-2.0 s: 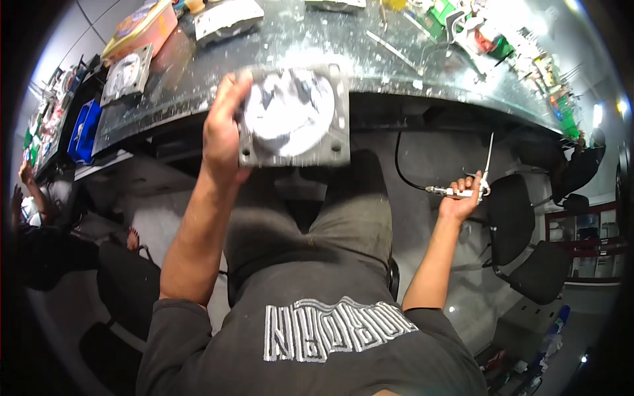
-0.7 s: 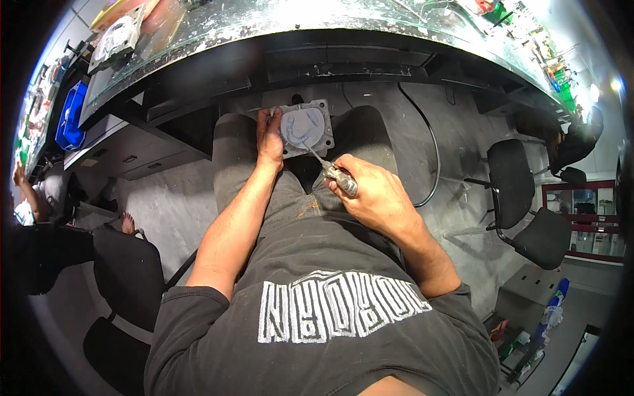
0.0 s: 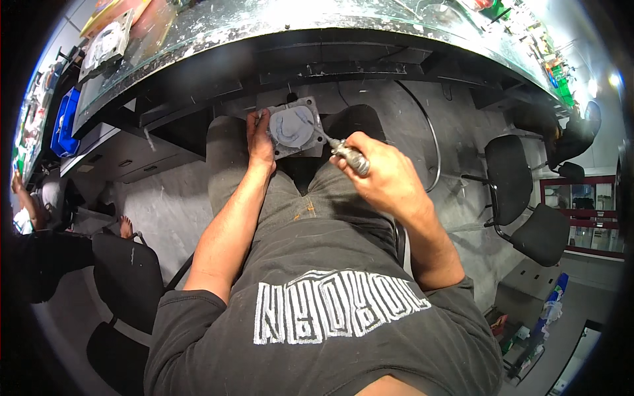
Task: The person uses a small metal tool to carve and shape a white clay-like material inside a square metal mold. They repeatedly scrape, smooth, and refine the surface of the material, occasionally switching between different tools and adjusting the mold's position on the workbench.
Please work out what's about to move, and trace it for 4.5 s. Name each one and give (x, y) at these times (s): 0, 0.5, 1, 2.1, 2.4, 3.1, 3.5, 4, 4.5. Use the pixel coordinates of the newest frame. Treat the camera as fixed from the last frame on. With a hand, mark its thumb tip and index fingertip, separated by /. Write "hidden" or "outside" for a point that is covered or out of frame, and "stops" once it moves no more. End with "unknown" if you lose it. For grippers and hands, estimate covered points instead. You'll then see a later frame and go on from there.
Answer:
square metal mold with white plaster cavity: (293, 128) (295, 129) (297, 131) stops
metal air blow gun: (347, 153) (492, 227) (436, 170) (360, 147) (397, 137) (418, 160) (357, 148) (356, 131) (396, 136)
left hand: (266, 109)/(268, 112) (268, 109)/(269, 113) (272, 112)/(273, 112) (274, 110)/(277, 114) (272, 110)/(278, 114) (268, 112)/(273, 114) (275, 113)/(277, 116) (284, 112)/(281, 117) (273, 113)/(277, 119)
right hand: (337, 161)/(350, 156) (474, 238)/(464, 221) (428, 187)/(430, 177) (350, 166)/(356, 149) (382, 160)/(391, 150) (405, 177)/(412, 167) (348, 162)/(358, 152) (341, 148)/(354, 132) (385, 151)/(389, 143)

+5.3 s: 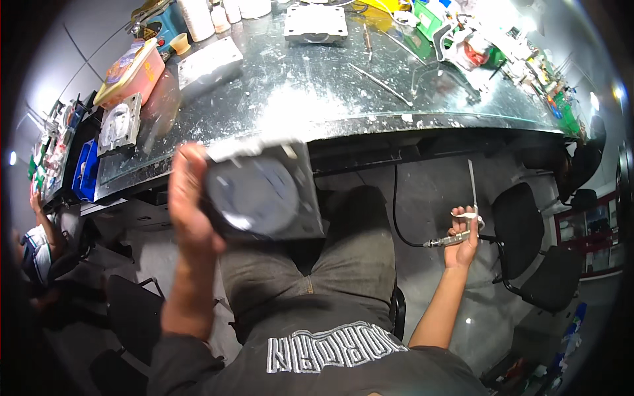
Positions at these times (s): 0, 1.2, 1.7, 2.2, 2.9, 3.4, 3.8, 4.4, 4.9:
square metal mold with white plaster cavity: (260, 192) (315, 74) (326, 74) (318, 76) (308, 65) (313, 67) (305, 51) (311, 38) (311, 38)
square metal mold with raised white plaster: (316, 23) (316, 23) (316, 23) (316, 23) (309, 26) (346, 7) (351, 73) (322, 87) (321, 92)
small yellowish artificial teeth: hidden hidden (303, 16) hidden hidden hidden (337, 60) (297, 76) (297, 76)
left hand: (191, 152)/(206, 154) (288, 36)/(304, 48) (298, 41)/(286, 57) (305, 42)/(290, 63) (293, 92)/(288, 27) (305, 109)/(298, 36) (271, 73)/(285, 32) (274, 57)/(277, 20) (303, 135)/(310, 48)
right hand: (477, 217)/(469, 206) (444, 170)/(446, 162) (411, 200)/(414, 191) (341, 225)/(334, 208) (323, 49)/(307, 6) (347, 31)/outside (372, 108)/(331, 36) (339, 93)/(345, 33) (393, 101)/(395, 95)

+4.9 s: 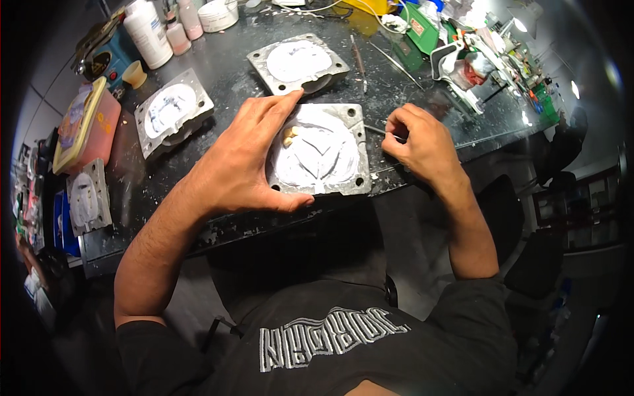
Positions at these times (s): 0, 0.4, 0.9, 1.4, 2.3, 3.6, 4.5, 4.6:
square metal mold with raised white plaster: (318, 148) (304, 153) (293, 154) (306, 150) (305, 155) (302, 152) (314, 153) (315, 151)
thin metal carving tool: (381, 133) (381, 133) (381, 133) hidden hidden (381, 122) (434, 198) (423, 208)
left hand: (301, 199)/(301, 90) (286, 212)/(287, 89) (289, 193)/(265, 90) (298, 193)/(276, 103) (297, 204)/(275, 99) (261, 89)/(261, 83) (303, 203)/(279, 106) (305, 202)/(277, 107)
right hand: (390, 137)/(393, 129) (303, 142)/(306, 125) (276, 139)/(278, 122) (280, 135)/(277, 124) (295, 145)/(287, 139) (385, 131)/(386, 119) (408, 198)/(394, 188) (391, 207)/(383, 194)

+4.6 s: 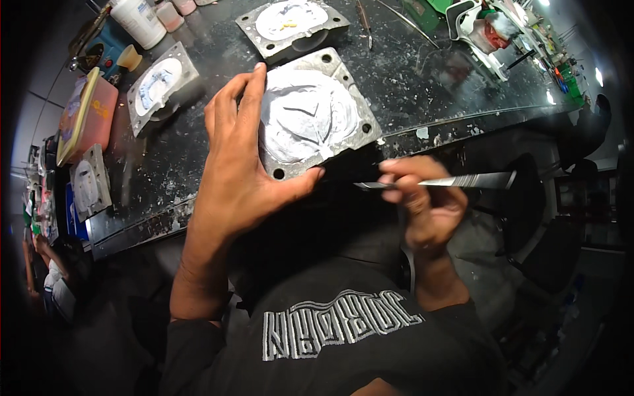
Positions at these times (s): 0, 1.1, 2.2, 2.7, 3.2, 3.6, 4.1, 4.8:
thin metal carving tool: (436, 182) (384, 232) hidden (442, 143) (440, 158) (419, 111) (414, 88) (409, 105)
left hand: (301, 171)/(262, 66) (303, 159)/(268, 68) (308, 163)/(280, 67) (337, 155)/(243, 85) (202, 89)/(192, 79) (310, 51)/(277, 87) (273, 63)/(277, 75) (287, 72)/(273, 84)
right hand: (398, 179)/(390, 163) (370, 282)/(365, 189) (429, 127)/(404, 115) (453, 146)/(437, 109) (442, 143)/(423, 121) (392, 99)/(388, 83) (373, 95)/(368, 84) (361, 99)/(366, 90)

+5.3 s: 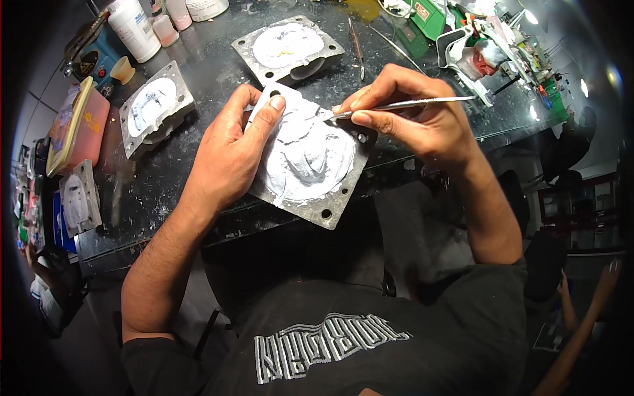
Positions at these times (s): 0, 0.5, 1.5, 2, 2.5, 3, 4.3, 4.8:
square metal mold with raised white plaster: (310, 155) (308, 158) (305, 158) (302, 153) (277, 166) (275, 164) stops
thin metal carving tool: (398, 106) (401, 118) (386, 91) (396, 120) (374, 161) (361, 179) (366, 166) (365, 164)
left hand: (278, 103)/(270, 118) (283, 105)/(276, 115) (287, 106)/(280, 119) (266, 109)/(265, 124) (235, 141)/(240, 143) (242, 139)/(245, 143) (244, 132)/(247, 142) (247, 132)/(249, 139)
right hand: (358, 120)/(360, 112) (351, 131)/(361, 121) (352, 121)/(365, 110) (347, 125)/(349, 112) (314, 148)/(310, 137) (310, 152)/(309, 142) (309, 145)/(310, 138) (309, 143)/(310, 135)

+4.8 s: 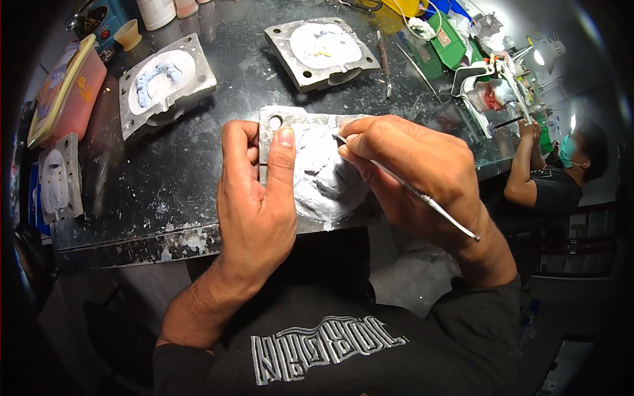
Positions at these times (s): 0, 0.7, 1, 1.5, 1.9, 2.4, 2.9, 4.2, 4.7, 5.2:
square metal mold with raised white plaster: (321, 170) (323, 169) (324, 167) (325, 166) (322, 165) (320, 169) (303, 184) (309, 175) (302, 172) (304, 175)
thin metal carving tool: (408, 187) (415, 166) (396, 182) (414, 152) (421, 174) (422, 159) (411, 187) (419, 181) (453, 155) (406, 215)
left hand: (282, 131)/(279, 138) (285, 130)/(276, 143) (284, 130)/(277, 144) (287, 130)/(275, 144) (280, 128)/(272, 143) (275, 112)/(298, 119) (254, 153)/(269, 129) (271, 150)/(270, 122) (247, 149)/(261, 119) (248, 167)/(259, 122)
right hand: (352, 157)/(359, 150) (360, 151)/(369, 143) (347, 147)/(355, 143) (356, 147)/(362, 137) (371, 141)/(378, 131) (381, 158)/(374, 134) (364, 179)/(355, 157) (381, 162)/(378, 147) (418, 148)/(424, 124) (356, 193)/(359, 181)

